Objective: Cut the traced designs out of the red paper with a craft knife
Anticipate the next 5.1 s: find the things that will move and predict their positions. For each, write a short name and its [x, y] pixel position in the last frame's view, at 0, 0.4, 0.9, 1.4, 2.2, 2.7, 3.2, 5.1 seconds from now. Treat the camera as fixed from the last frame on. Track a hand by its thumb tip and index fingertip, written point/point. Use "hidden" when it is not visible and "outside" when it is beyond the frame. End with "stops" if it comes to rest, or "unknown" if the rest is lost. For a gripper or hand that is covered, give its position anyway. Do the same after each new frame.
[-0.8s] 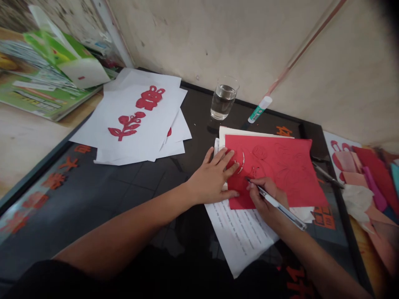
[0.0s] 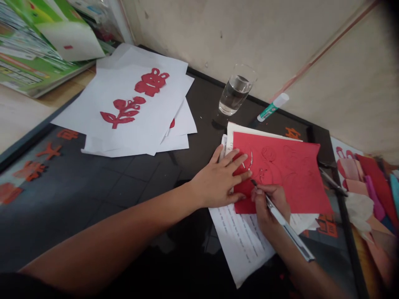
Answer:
silver craft knife: [282, 221] [285, 226] [276, 225] [273, 229] [277, 239] [283, 241] [289, 241] hidden
left hand: [243, 197]/[251, 175] [242, 196]/[245, 186] [241, 196]/[244, 186] [241, 196]/[245, 187] stops
right hand: [259, 191]/[259, 189] [259, 194]/[258, 193] [253, 195]/[252, 193] [253, 197]/[252, 195] [256, 206]/[252, 204] [260, 211]/[255, 215] [266, 209]/[267, 222] unknown

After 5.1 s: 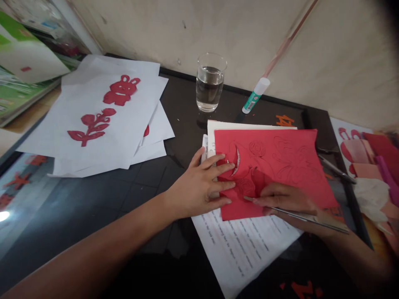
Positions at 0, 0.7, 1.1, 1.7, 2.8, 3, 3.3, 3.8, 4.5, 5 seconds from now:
silver craft knife: hidden [307, 203] [297, 204] [297, 199] [298, 198] [297, 197] [301, 192] [302, 196] [298, 197] [299, 193]
left hand: [231, 201]/[235, 186] [232, 216]/[241, 207] [232, 214]/[239, 207] [230, 213]/[239, 206] [230, 214]/[239, 208] [228, 215]/[238, 208] [229, 213]/[238, 209] [229, 212]/[237, 208] [227, 214]/[235, 211] [228, 214]/[235, 210]

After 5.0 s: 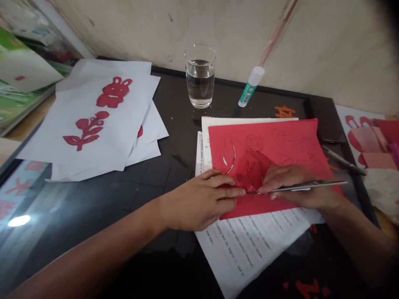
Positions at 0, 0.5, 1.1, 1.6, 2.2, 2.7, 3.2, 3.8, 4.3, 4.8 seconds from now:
silver craft knife: [300, 187] [302, 183] [304, 182] [310, 178] [303, 194] [302, 191] [303, 185] [306, 182] [332, 179] [299, 181]
left hand: [226, 212]/[234, 208] [227, 212]/[234, 207] [227, 212]/[234, 207] [227, 210]/[234, 203] [226, 214]/[236, 207] [226, 220]/[242, 207] [228, 220]/[243, 208] [228, 221]/[242, 207] [226, 203]/[235, 195] [225, 191]/[226, 188]
right hand: [269, 199]/[258, 193] [272, 195]/[262, 190] [272, 194]/[264, 190] [275, 188]/[270, 184] [271, 203]/[262, 198] [270, 201]/[260, 196] [272, 197]/[262, 193] [274, 194]/[266, 189] [290, 178]/[283, 172] [266, 178]/[265, 179]

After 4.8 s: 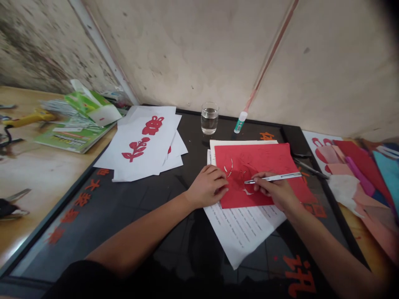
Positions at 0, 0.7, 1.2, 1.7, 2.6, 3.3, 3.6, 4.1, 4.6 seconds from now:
silver craft knife: [273, 179] [268, 179] [269, 183] [270, 181] [268, 191] [270, 190] [269, 183] [272, 183] [273, 183]
right hand: [253, 178]/[253, 180] [247, 178]/[247, 182] [249, 183]/[250, 187] [248, 182]/[250, 186] [245, 195]/[242, 192] [249, 194]/[246, 192] [250, 180]/[248, 181] [251, 183]/[252, 185] [253, 183]/[253, 184]

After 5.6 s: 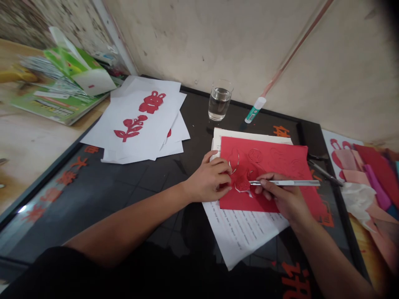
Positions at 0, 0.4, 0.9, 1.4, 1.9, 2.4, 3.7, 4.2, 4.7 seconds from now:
silver craft knife: [284, 183] [282, 189] [281, 185] [282, 191] [286, 198] [259, 166] [256, 163] [314, 161] [328, 159]
left hand: [231, 185]/[228, 186] [214, 168]/[224, 159] [220, 159]/[209, 137] [238, 159]/[234, 147] [232, 155]/[229, 144] [222, 157]/[225, 141] [217, 157]/[223, 146] [222, 156]/[226, 139] [227, 160]/[222, 140]
right hand: [260, 180]/[258, 181] [255, 184]/[252, 179] [267, 177]/[259, 172] [267, 188]/[259, 184] [267, 193]/[256, 191] [241, 159]/[237, 159] [237, 159]/[235, 160] [289, 148]/[282, 147] [316, 140]/[295, 143]

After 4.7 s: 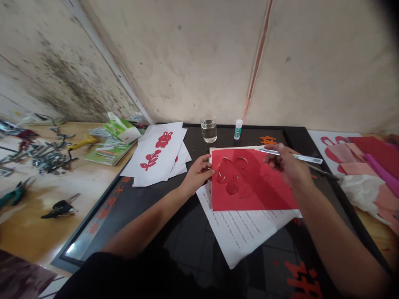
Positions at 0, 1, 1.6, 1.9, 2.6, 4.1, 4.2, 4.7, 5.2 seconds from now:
silver craft knife: [291, 155] [333, 182] [262, 223] [244, 214] [246, 231] [258, 179] [256, 181] [255, 184] [257, 187]
red paper sheet with traced designs: [251, 179] [257, 180] [263, 181] [260, 179] [264, 182] [257, 179] stops
left hand: [216, 171]/[212, 157] [217, 191]/[213, 174] [224, 199]/[221, 177] [219, 169]/[219, 154] [225, 165]/[228, 159] [232, 187]/[235, 176] stops
right hand: [276, 143]/[266, 148] [303, 171]/[301, 160] [257, 208]/[245, 198] [244, 202]/[233, 196] [240, 223]/[231, 217] [241, 171]/[241, 171] [241, 172]/[240, 173] [243, 174]/[241, 176] [243, 175]/[241, 178]

